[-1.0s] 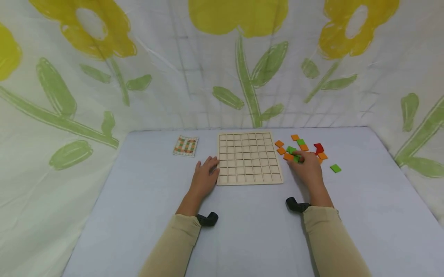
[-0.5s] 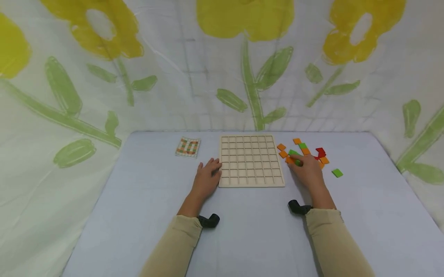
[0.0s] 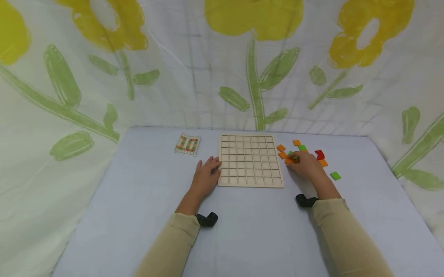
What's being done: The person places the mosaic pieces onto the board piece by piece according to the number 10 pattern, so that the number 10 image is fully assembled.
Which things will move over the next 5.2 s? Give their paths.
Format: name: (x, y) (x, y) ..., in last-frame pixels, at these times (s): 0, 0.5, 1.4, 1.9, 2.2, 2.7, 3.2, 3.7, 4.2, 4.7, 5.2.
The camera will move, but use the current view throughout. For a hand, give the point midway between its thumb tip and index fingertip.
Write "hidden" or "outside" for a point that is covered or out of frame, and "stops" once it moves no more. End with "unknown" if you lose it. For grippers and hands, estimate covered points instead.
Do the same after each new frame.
orange square tile: (296, 160) (262, 147) (255, 144) stops
green square tile: (291, 154) (291, 154) (291, 154) (291, 154) (291, 154) (292, 155) (290, 155) (266, 150) stops
right hand: (285, 162) (257, 148) (251, 144) (268, 138) (289, 139) (290, 155) (286, 155) (264, 147) (261, 149) (263, 150) (283, 155)

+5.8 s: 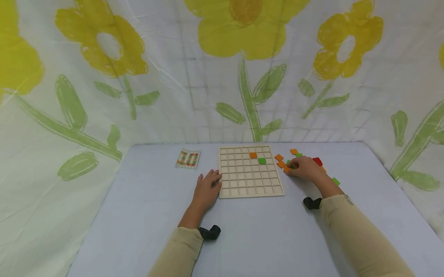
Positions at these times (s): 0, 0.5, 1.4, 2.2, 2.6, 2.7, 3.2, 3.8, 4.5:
orange square tile: (287, 169) (269, 167) (264, 167) stops
red quarter-circle tile: (309, 169) (309, 169) (309, 169) (309, 169) (309, 169) (309, 169) (280, 157) (266, 154) (260, 155)
right hand: (284, 171) (267, 167) (262, 168) (303, 164) (306, 171) (306, 171) (279, 157) (263, 152) (256, 151)

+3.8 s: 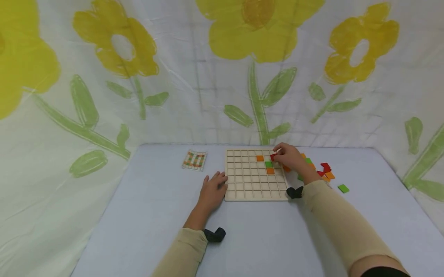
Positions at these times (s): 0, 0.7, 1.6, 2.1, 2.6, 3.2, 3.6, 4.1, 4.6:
green square tile: hidden hidden hidden hidden (296, 166) (296, 165) (278, 173) (273, 177) (272, 178)
right hand: (270, 155) (263, 153) (274, 158) (289, 165) (290, 167) (292, 167) (274, 174) (269, 178) (275, 173)

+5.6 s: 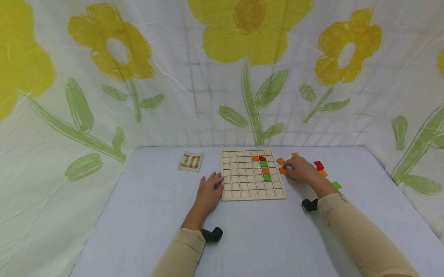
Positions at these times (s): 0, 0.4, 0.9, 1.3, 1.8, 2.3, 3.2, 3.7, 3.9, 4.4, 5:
red quarter-circle tile: hidden hidden hidden (308, 168) (305, 167) (288, 169) (270, 182) stops
right hand: (281, 171) (290, 167) (312, 167) (309, 167) (304, 168) (287, 169) (267, 183) (269, 179) (276, 170) (279, 167) (281, 173)

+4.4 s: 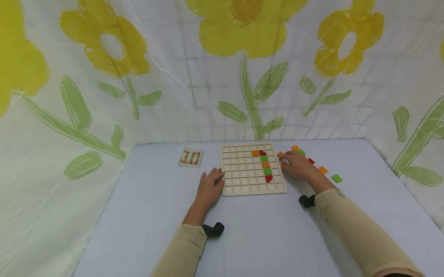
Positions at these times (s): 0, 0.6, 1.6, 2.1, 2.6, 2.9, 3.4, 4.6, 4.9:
orange square tile: (284, 167) (285, 167) (261, 179) stops
red quarter-circle tile: (313, 169) (313, 169) (313, 169) (313, 169) hidden hidden hidden (309, 164) (294, 162)
right hand: (279, 162) (281, 168) (258, 179) (264, 176) (290, 169) (291, 170) (298, 165) (306, 165) (289, 164)

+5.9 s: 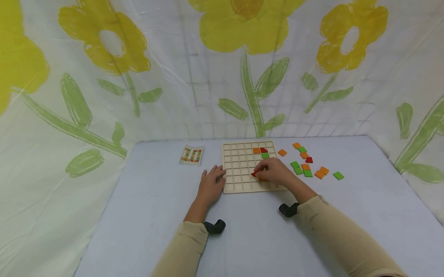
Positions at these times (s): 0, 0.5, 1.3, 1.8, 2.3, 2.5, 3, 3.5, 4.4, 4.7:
green square tile: (295, 165) (295, 165) (295, 164) (295, 164) (290, 165) (290, 165) (285, 163) (258, 168) (253, 170) (253, 170)
right hand: (252, 174) (252, 176) (285, 164) (290, 165) (287, 165) (288, 166) (283, 165) (256, 170) (252, 170) (266, 158)

